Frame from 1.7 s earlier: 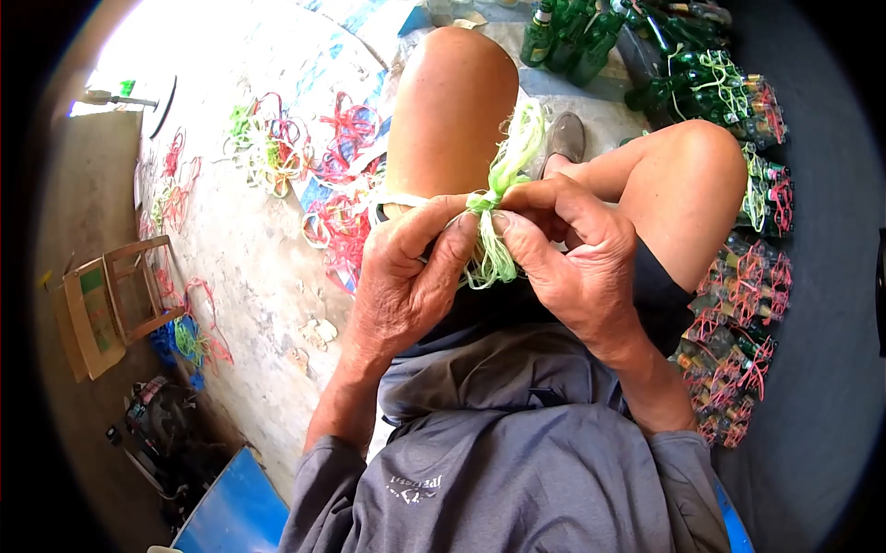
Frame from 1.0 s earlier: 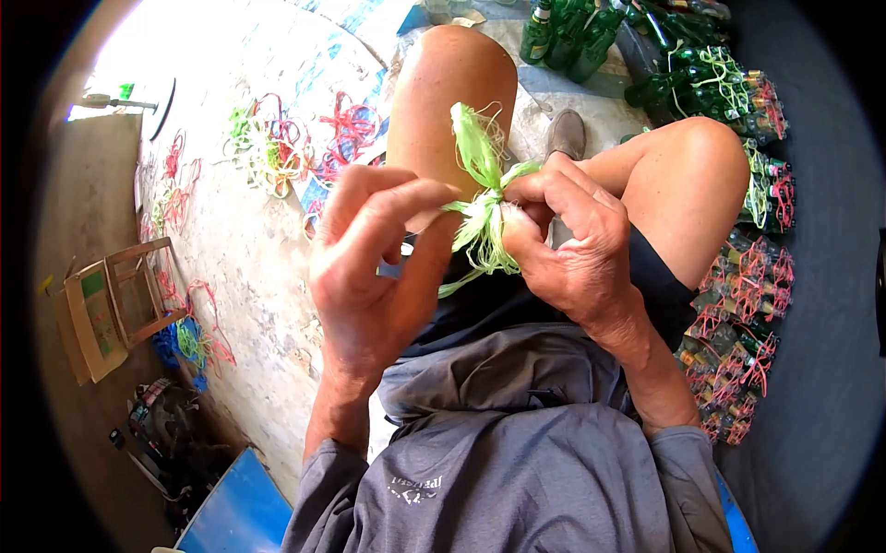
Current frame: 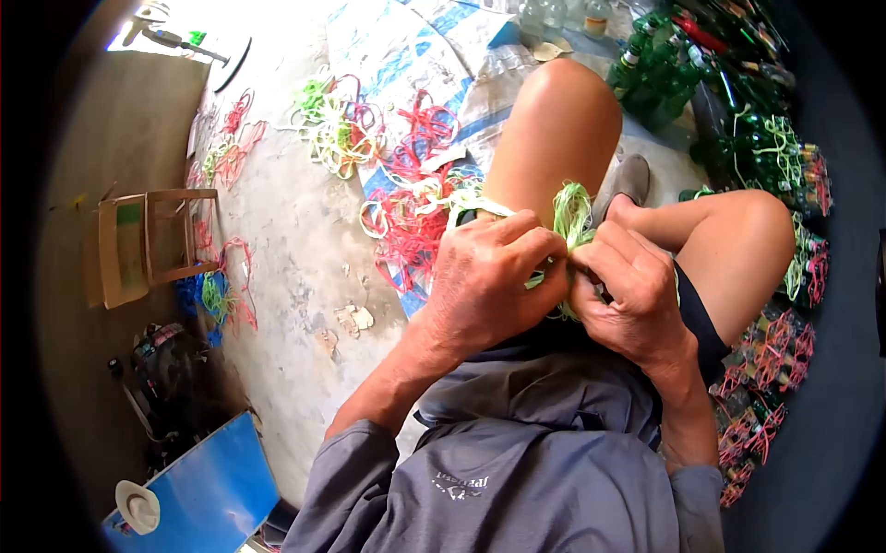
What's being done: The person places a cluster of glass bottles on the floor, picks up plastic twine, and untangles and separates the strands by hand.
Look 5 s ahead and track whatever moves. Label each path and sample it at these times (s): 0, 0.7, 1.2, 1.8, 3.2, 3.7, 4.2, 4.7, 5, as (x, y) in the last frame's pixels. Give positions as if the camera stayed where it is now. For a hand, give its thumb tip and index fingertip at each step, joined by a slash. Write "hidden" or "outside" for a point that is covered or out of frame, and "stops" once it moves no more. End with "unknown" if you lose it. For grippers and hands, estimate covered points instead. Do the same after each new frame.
light green plastic twine: (570, 235) (562, 253) (570, 244) (568, 248) (574, 259) (572, 262) (572, 267) (570, 260) (565, 272)
left hand: (549, 262)/(549, 253) (536, 255)/(534, 256) (546, 259)/(543, 259) (546, 258)/(545, 262) (549, 255)/(544, 261) (543, 250)/(538, 256) (542, 249)/(539, 254) (542, 252)/(541, 257) (535, 238)/(532, 246)
right hand: (587, 267)/(585, 260) (584, 269)/(587, 254) (585, 273)/(588, 266) (581, 275)/(589, 263) (577, 284)/(585, 273) (581, 288)/(587, 280) (583, 292)/(589, 284) (573, 284)/(580, 278) (579, 306)/(583, 301)

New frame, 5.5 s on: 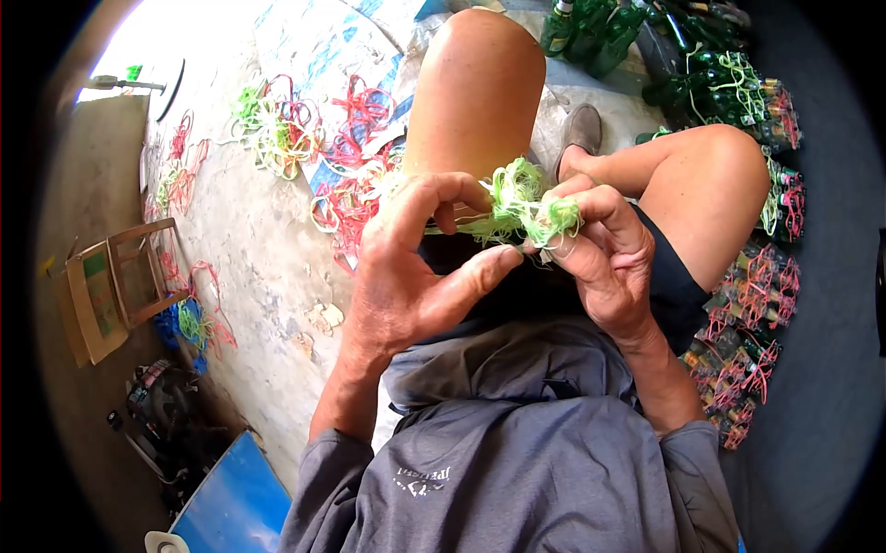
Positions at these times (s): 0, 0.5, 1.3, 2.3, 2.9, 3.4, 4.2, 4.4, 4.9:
light green plastic twine: (521, 207) (523, 207) (521, 203) (505, 203) (498, 202) (503, 200) (495, 210) (498, 210) (490, 224)
left hand: (503, 247)/(477, 199) (484, 216)/(479, 202) (484, 225)/(482, 207) (483, 211)/(474, 204) (471, 203)/(468, 202) (493, 218)/(480, 208) (453, 216)/(446, 218) (453, 214)/(446, 214) (446, 205)/(442, 205)
right hand: (554, 240)/(555, 223) (574, 213)/(563, 196) (562, 183)/(548, 177) (508, 222)/(515, 211) (522, 211)/(521, 207) (520, 217)/(525, 209) (588, 203)/(593, 201) (593, 210)/(596, 201) (568, 265)/(562, 261)

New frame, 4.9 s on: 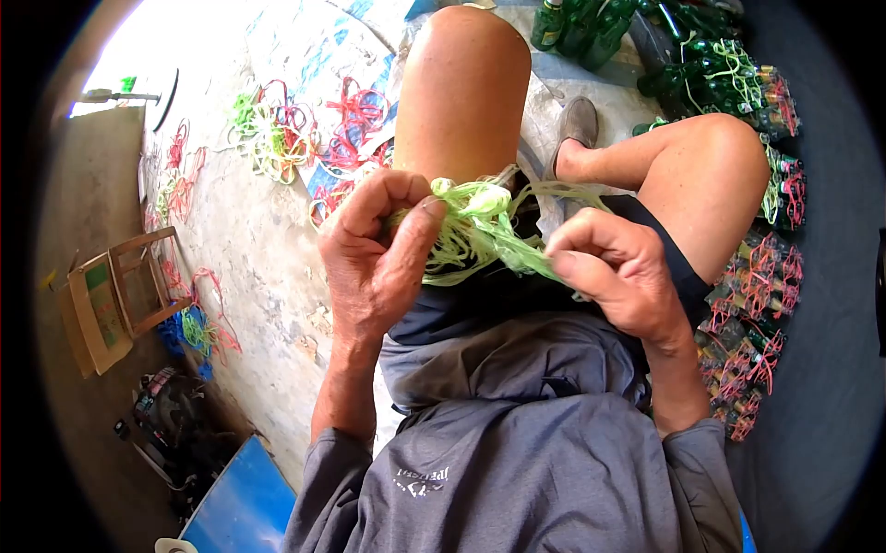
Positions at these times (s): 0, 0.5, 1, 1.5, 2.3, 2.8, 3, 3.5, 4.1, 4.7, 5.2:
light green plastic twine: (479, 221) (479, 227) (501, 212) (512, 225) (501, 229) (515, 220) (515, 220) (513, 227) (498, 228) (496, 225) (488, 223)
left hand: (434, 204)/(430, 204) (421, 195)/(417, 193) (447, 209)/(444, 194) (476, 223)/(479, 209) (485, 240)/(473, 206) (491, 236)/(482, 213) (494, 239)/(486, 209) (487, 233)/(486, 216) (472, 220)/(461, 204) (464, 222)/(460, 215) (442, 212)/(447, 202)
right hand: (561, 261)/(554, 256) (641, 285)/(640, 265) (601, 288)/(595, 273) (549, 228)/(544, 205) (528, 224)/(527, 220) (552, 209)/(554, 209) (546, 212)/(553, 214) (534, 220)/(542, 225) (531, 220)/(535, 223) (532, 218)/(535, 220) (533, 212)/(536, 215)

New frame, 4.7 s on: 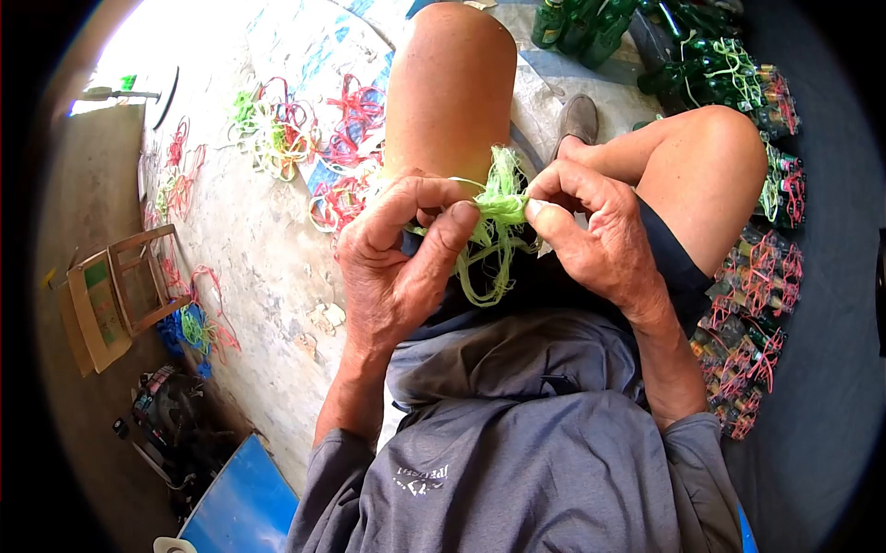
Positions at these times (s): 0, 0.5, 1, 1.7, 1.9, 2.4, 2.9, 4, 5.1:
light green plastic twine: (500, 214) (492, 211) (487, 213) (488, 203) (466, 199) (497, 175) (596, 203) (633, 218) (617, 60)
left hand: (468, 210)/(464, 203) (446, 199)/(451, 190) (453, 193)/(456, 186) (419, 169)/(437, 163) (404, 161)/(420, 154) (392, 156)/(406, 138) (469, 183)/(476, 165) (569, 225)/(598, 164) (389, 19)/outside
right hand: (536, 208)/(539, 210) (537, 201)/(539, 205) (516, 202)/(512, 180) (545, 177)/(536, 168) (537, 186)/(532, 164) (586, 188)/(570, 186) (729, 212)/(721, 190) (735, 261)/(742, 249) (784, 241)/(755, 242)

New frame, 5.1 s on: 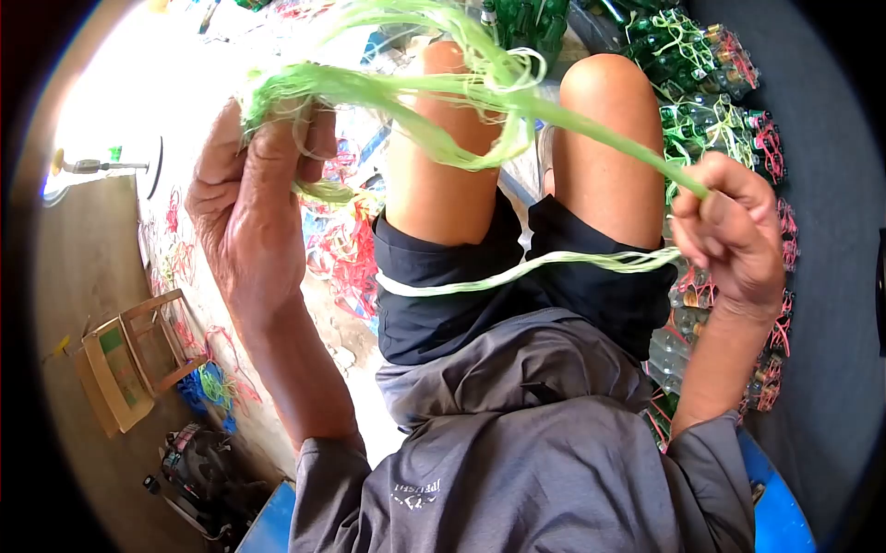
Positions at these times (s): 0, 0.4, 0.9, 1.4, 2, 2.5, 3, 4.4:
light green plastic twine: (443, 90) (481, 97) (454, 81) (467, 113) (452, 122) (463, 152) (470, 174) (420, 211)
left hand: (276, 124)/(301, 80) (327, 119)/(327, 76) (319, 113)/(322, 87) (353, 131)/(356, 103) (339, 142)/(344, 119) (364, 170)/(364, 139) (405, 193)/(403, 157) (351, 194)/(372, 188)
right hand: (712, 194)/(683, 204) (800, 260)/(789, 249) (817, 250)/(817, 255) (825, 263)/(824, 261) (854, 267)/(853, 259) (837, 283)/(838, 283) (746, 231)/(752, 191) (528, 217)/(518, 214)

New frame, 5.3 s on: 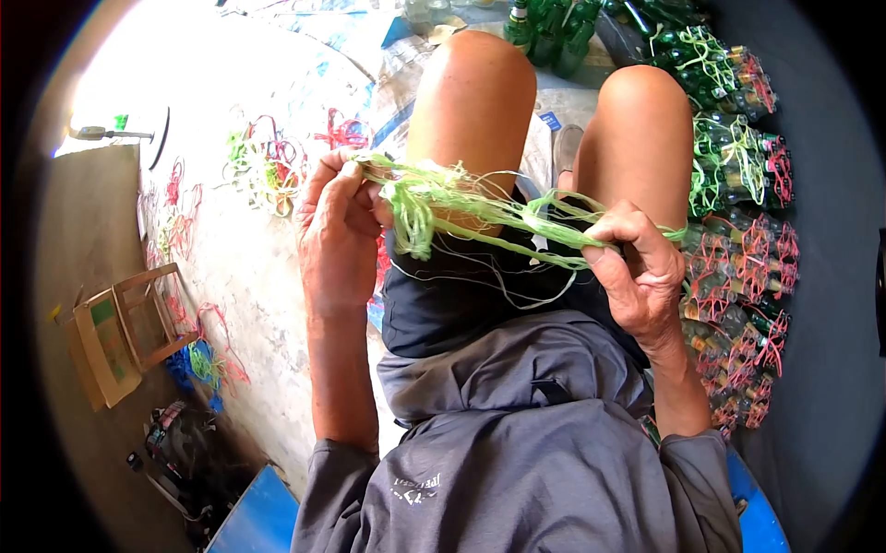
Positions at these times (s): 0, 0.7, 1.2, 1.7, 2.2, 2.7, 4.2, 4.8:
light green plastic twine: (471, 205) (529, 229) (534, 216) (532, 228) (536, 243) (540, 231) (537, 222) (530, 199)
left hand: (350, 168)/(355, 158) (492, 238)/(505, 190) (485, 231)/(484, 217) (453, 226)/(460, 213) (464, 238)/(471, 221) (465, 234)/(471, 216) (450, 231)/(456, 205) (428, 216)/(418, 153)
right hand: (592, 246)/(597, 240) (585, 249)/(580, 244) (585, 224)/(584, 216) (587, 224)/(591, 229) (593, 245)/(586, 242) (600, 284)/(607, 217) (692, 206)/(691, 224) (758, 208)/(745, 205)

